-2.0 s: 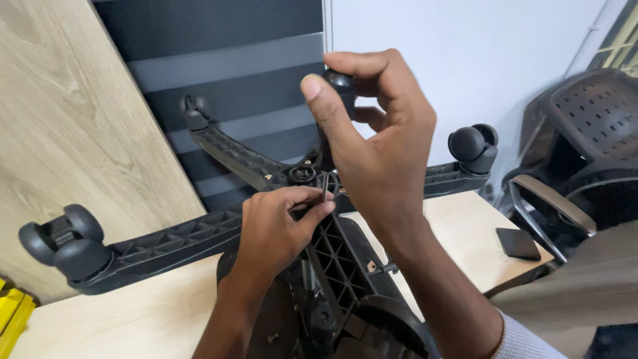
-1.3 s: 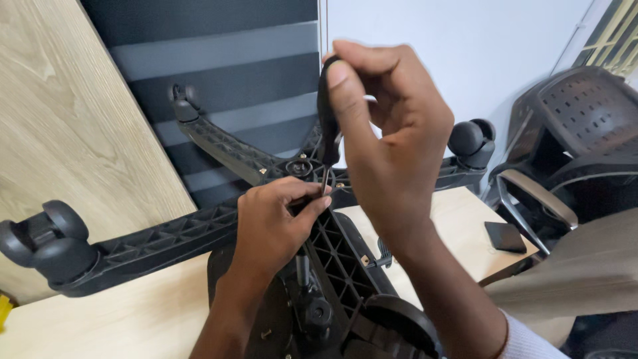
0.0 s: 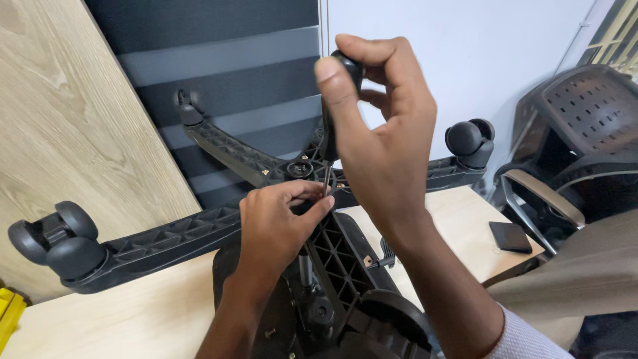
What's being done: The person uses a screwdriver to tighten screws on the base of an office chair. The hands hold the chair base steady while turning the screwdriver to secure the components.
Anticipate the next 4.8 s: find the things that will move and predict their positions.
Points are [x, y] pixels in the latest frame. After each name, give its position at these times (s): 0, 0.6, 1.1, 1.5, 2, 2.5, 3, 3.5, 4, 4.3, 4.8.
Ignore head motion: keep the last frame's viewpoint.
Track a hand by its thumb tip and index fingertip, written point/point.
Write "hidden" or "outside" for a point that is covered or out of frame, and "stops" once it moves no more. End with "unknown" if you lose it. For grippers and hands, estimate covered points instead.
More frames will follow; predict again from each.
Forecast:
right hand: [326, 66]/[330, 60] [347, 84]/[345, 64] [348, 84]/[349, 66] [323, 75]/[330, 68] [353, 72]/[357, 55] [337, 74]/[338, 59] [334, 77]/[338, 60] [314, 86]/[329, 66] [331, 73]/[335, 62] [327, 73]/[331, 68] [337, 74]/[350, 56]

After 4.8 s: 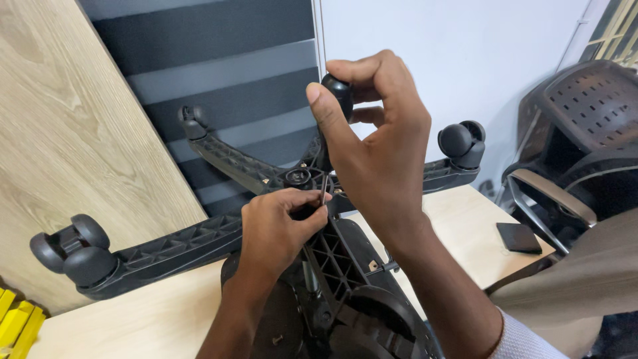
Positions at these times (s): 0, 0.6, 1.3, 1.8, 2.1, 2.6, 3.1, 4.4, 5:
black-handled screwdriver: [330, 135] [334, 138] [321, 144] [332, 151] [343, 148] [335, 144] [334, 142] [324, 143] [327, 141]
left hand: [326, 208]/[325, 192] [328, 207]/[323, 195] [326, 212]/[327, 197] [329, 220]/[316, 214] [327, 217]/[327, 204] [328, 215]/[327, 206] [327, 218]/[328, 206] [325, 216]/[327, 206] [323, 216]/[325, 199]
right hand: [313, 86]/[325, 69] [318, 94]/[331, 86] [310, 98]/[313, 89] [328, 103]/[337, 97] [334, 94]/[351, 94] [311, 86]/[333, 86] [312, 88]/[333, 89] [311, 101]/[319, 89] [325, 99]/[332, 86]

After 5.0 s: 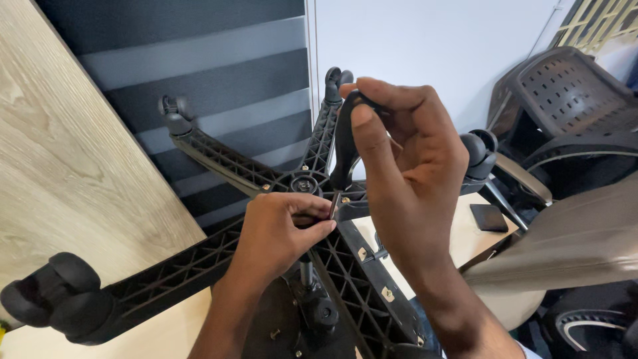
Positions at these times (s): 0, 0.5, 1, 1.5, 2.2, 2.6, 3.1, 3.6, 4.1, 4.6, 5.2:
black-handled screwdriver: [346, 153] [348, 151] [349, 145] [348, 148] [344, 157] [340, 160] [342, 154] [351, 149] [358, 160] [373, 208] [355, 238]
left hand: [333, 226]/[332, 206] [332, 226]/[333, 209] [333, 224]/[335, 205] [333, 228]/[334, 208] [332, 230]/[335, 218] [330, 224]/[333, 213] [330, 225]/[333, 210] [329, 225]/[332, 208] [328, 235]/[321, 222] [339, 257]/[333, 246] [363, 260]/[377, 250]
right hand: [365, 121]/[368, 102] [364, 111]/[367, 95] [364, 110]/[367, 93] [364, 108]/[356, 94] [330, 116]/[349, 113] [332, 127]/[352, 123] [325, 118]/[351, 111] [342, 114]/[366, 104] [377, 146]/[401, 117] [377, 240]/[408, 213] [355, 243]/[371, 205]

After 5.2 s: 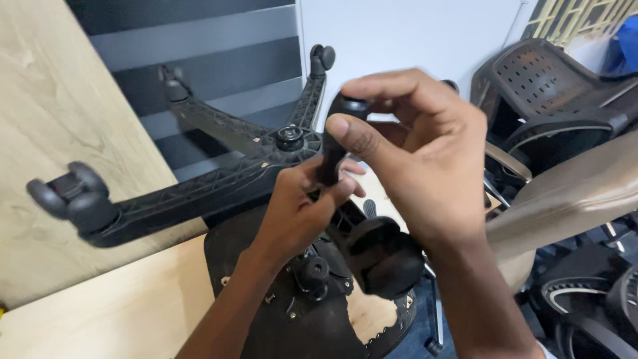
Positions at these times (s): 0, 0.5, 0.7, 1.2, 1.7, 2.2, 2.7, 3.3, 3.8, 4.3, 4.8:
black-handled screwdriver: [337, 145] [346, 151] [347, 152] [355, 147] [369, 140] [361, 139] [354, 138] [361, 129] [366, 123] [374, 122] [367, 127]
left hand: [347, 179]/[359, 176] [349, 193]/[354, 196] [349, 195]/[353, 207] [361, 175]/[365, 173] [382, 182]/[367, 203] [369, 168]/[372, 189] [364, 168]/[370, 190] [362, 172]/[364, 193] [367, 179]/[344, 155] [350, 174]/[344, 151] [358, 182]/[347, 155]
right hand: [334, 120]/[346, 89] [359, 122]/[366, 95] [388, 123]/[374, 113] [397, 120]/[380, 102] [408, 112]/[399, 89] [404, 105]/[391, 92] [388, 112]/[380, 95] [364, 109]/[384, 85] [363, 110]/[387, 84] [358, 117]/[393, 80] [362, 113]/[382, 86]

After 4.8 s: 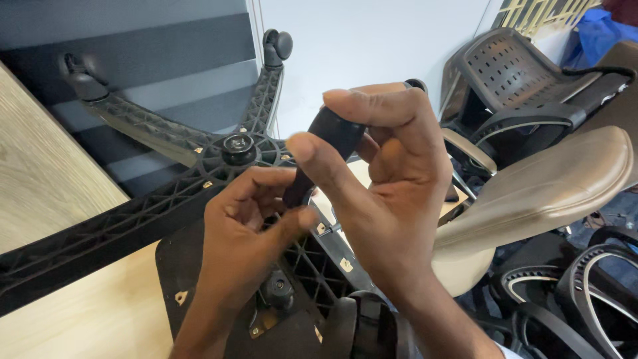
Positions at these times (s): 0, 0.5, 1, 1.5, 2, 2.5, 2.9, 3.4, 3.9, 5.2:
black-handled screwdriver: [321, 155] [320, 154] [319, 152] [321, 152] [316, 142] [315, 138] [319, 147] [319, 153] [324, 146] [311, 141]
left hand: [312, 220]/[301, 181] [310, 210]/[303, 181] [308, 199]/[300, 175] [308, 198]/[296, 178] [313, 195]/[298, 175] [306, 193]/[299, 164] [285, 175]/[309, 163] [277, 176]/[299, 170] [299, 199]/[299, 165] [291, 199]/[291, 162]
right hand: [311, 144]/[337, 109] [311, 136]/[346, 113] [323, 122]/[340, 101] [310, 145]/[326, 98] [349, 122]/[352, 96] [303, 133]/[330, 86] [313, 132]/[331, 82] [314, 141]/[344, 96] [321, 128]/[349, 106] [306, 121]/[341, 83]

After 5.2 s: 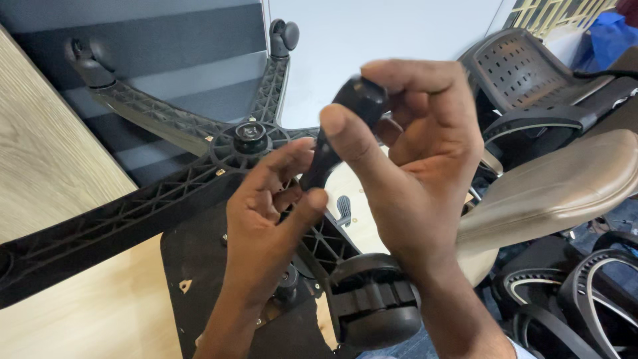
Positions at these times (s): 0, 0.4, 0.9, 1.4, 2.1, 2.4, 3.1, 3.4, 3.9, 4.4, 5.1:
black-handled screwdriver: [337, 135] [329, 135] [340, 137] [331, 137] [364, 120] [362, 114] [325, 132] [352, 129] [348, 133] [347, 128] [369, 136]
left hand: [312, 192]/[311, 156] [287, 177]/[300, 152] [326, 203]/[323, 178] [310, 216]/[300, 211] [335, 212]/[327, 186] [334, 201]/[322, 188] [326, 194]/[340, 200] [332, 191]/[339, 206] [337, 195]/[334, 216] [333, 194]/[334, 215] [340, 198]/[334, 217]
right hand: [339, 113]/[374, 76] [351, 113]/[365, 91] [340, 109]/[368, 82] [329, 114]/[351, 86] [421, 105]/[427, 57] [409, 106]/[413, 62] [326, 126]/[348, 85] [327, 109]/[378, 70] [344, 102]/[383, 82] [352, 109]/[384, 88] [351, 100]/[401, 80]

